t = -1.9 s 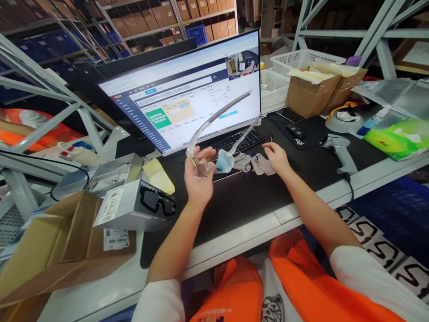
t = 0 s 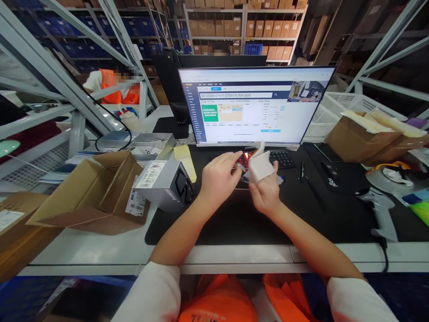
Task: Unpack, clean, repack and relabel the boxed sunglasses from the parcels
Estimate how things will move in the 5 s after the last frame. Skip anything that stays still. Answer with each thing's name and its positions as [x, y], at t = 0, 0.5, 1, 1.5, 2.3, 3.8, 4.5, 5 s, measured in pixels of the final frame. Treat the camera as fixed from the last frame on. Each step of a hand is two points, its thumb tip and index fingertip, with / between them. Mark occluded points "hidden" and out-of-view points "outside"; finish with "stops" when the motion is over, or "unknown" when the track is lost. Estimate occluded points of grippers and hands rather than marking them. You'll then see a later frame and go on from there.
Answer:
sunglasses with mirrored lens and grey arms: [245, 161] [249, 162] [236, 150] [248, 174] [250, 170] [247, 168] [252, 175] [249, 174]
light grey cleaning cloth: [261, 166] [269, 158] [287, 152] [265, 175] [267, 172] [262, 180] [265, 171] [263, 173]
left hand: [235, 163]/[244, 154] [239, 166]/[247, 156] [231, 154]/[227, 141] [249, 176]/[241, 163] [251, 172]/[244, 162] [251, 169]/[244, 157] [249, 177]/[249, 162] [250, 176]/[246, 161]
right hand: [251, 183]/[246, 183] [258, 178]/[252, 179] [306, 149]/[293, 156] [272, 172]/[261, 164] [270, 178]/[267, 168] [273, 173]/[264, 171] [262, 177]/[258, 172] [280, 169]/[266, 161]

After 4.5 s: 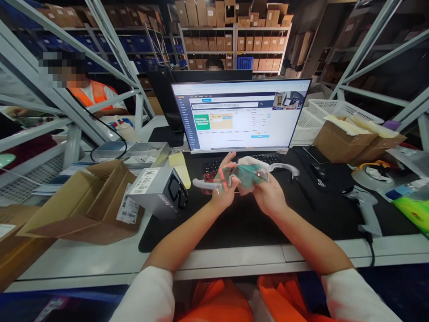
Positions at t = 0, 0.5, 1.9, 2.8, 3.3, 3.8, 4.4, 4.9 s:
sunglasses with mirrored lens and grey arms: [238, 177] [235, 177] [231, 178] [223, 171] [215, 161] [234, 164] [220, 158] [232, 168]
light grey cleaning cloth: [251, 174] [249, 175] [246, 187] [255, 180] [261, 170] [253, 165] [287, 189] [287, 189]
left hand: [234, 179]/[235, 166] [235, 179]/[232, 165] [234, 176]/[234, 164] [225, 169]/[227, 158] [215, 158]/[209, 151] [226, 167]/[228, 157] [211, 149]/[219, 153] [238, 167]/[242, 167]
right hand: [246, 179]/[243, 174] [262, 171]/[249, 164] [253, 175]/[239, 171] [271, 170]/[253, 161] [285, 161]/[272, 149] [236, 186]/[234, 176] [312, 173]/[313, 172] [404, 173]/[415, 174]

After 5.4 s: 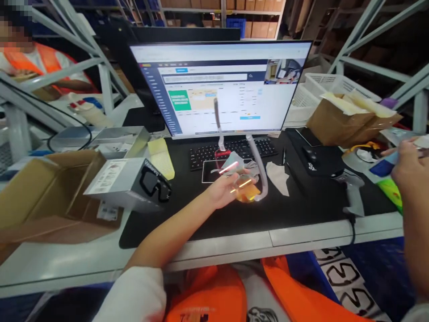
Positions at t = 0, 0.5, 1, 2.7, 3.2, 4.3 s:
sunglasses with mirrored lens and grey arms: [238, 177] [229, 206] [229, 217] [223, 202] [216, 200] [223, 207]
small blue and white spray bottle: [391, 164] [280, 197] [246, 199] [421, 186] [404, 167] hidden
left hand: [238, 174]/[248, 173] [232, 206]/[241, 204] [231, 216]/[242, 216] [227, 201]/[232, 200] [223, 195]/[226, 197] [226, 203]/[235, 205]
right hand: [388, 147]/outside [270, 195]/[268, 165] [245, 203]/[235, 189] [427, 177]/outside [406, 157]/[423, 160] [329, 147]/[329, 146]

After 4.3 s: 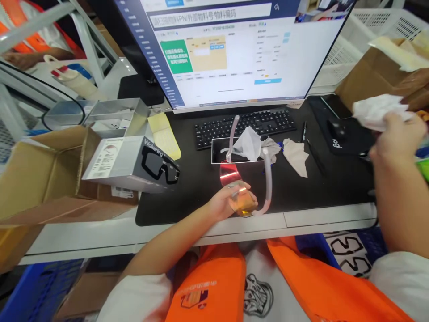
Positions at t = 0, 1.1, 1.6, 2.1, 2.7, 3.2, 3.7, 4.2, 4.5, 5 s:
sunglasses with mirrored lens and grey arms: [237, 190] [246, 214] [243, 208] [242, 217] [246, 149] [232, 126] [222, 121] [218, 121] [204, 109] [214, 121]
white tissue: [380, 111] [241, 192] [242, 187] [239, 191] [252, 154] [241, 128] [234, 123] [252, 133] hidden [234, 144]
left hand: [240, 186]/[249, 188] [248, 207]/[257, 216] [247, 205]/[253, 214] [249, 210]/[253, 222] [228, 176]/[235, 179] [245, 131]/[239, 117] [230, 137]/[230, 115] [207, 126]/[217, 107] [182, 124]/[211, 113] [178, 122]/[223, 122]
right hand: [372, 118]/[374, 117] [256, 214]/[242, 198] [255, 199]/[245, 196] [252, 205]/[244, 199] [264, 171]/[254, 169] [245, 141]/[239, 140] [240, 142]/[226, 134] [273, 137]/[254, 135] [330, 106]/[321, 87] [252, 161]/[226, 154]

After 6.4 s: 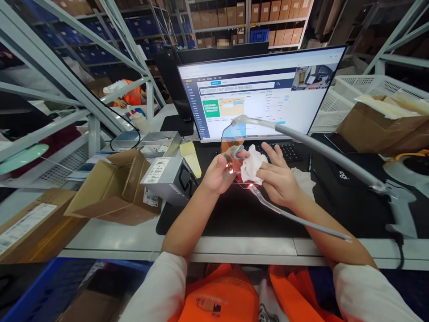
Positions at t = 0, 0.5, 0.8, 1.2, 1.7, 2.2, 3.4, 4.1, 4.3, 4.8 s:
sunglasses with mirrored lens and grey arms: [236, 154] [229, 151] [233, 149] [247, 157] [249, 157] [247, 156] [249, 160] [246, 158] [248, 171] [246, 167]
white tissue: [253, 165] [277, 153] [300, 134] [254, 164] [266, 152] [252, 169] hidden [303, 132] [262, 150] [259, 148]
left hand: [220, 154]/[240, 157] [209, 148]/[233, 153] [213, 146]/[238, 153] [233, 145]/[251, 151] [239, 145]/[256, 151] [237, 143]/[253, 151] [232, 143]/[249, 160] [234, 144]/[246, 160] [241, 148]/[254, 163] [242, 148]/[251, 162]
right hand: [262, 176]/[246, 175] [296, 154]/[285, 158] [302, 149]/[301, 140] [264, 179]/[248, 172] [275, 167]/[256, 157] [263, 180]/[247, 184] unknown

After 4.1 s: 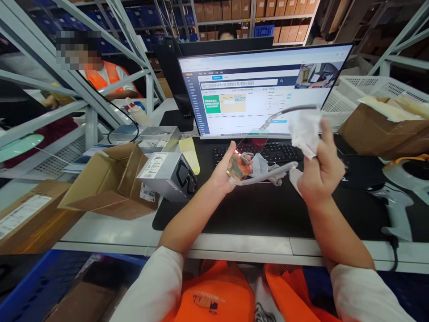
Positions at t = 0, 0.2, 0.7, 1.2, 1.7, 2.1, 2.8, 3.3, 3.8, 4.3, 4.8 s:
sunglasses with mirrored lens and grey arms: [245, 157] [247, 169] [245, 165] [265, 135] [239, 154] [240, 151] [232, 154] [241, 168] [254, 171] [250, 167] [249, 168]
white tissue: [305, 131] [261, 148] [259, 146] [269, 148] [250, 151] [259, 144] [318, 139] [304, 137] [285, 152] [262, 170] [284, 164]
left hand: [234, 141]/[245, 158] [241, 146]/[253, 161] [242, 146]/[250, 160] [255, 157]/[248, 143] [247, 152]/[242, 144] [245, 151]/[241, 142] [235, 151]/[230, 132] [247, 167]/[239, 153] [258, 172]/[252, 159] [255, 160]/[257, 160] [256, 165]/[254, 158]
right hand: [303, 158]/[288, 138] [270, 164]/[256, 151] [258, 159]/[251, 150] [264, 155]/[262, 157] [251, 168]/[241, 159] [259, 160]/[250, 156] [327, 139]/[306, 130] [324, 134]/[326, 149] unknown

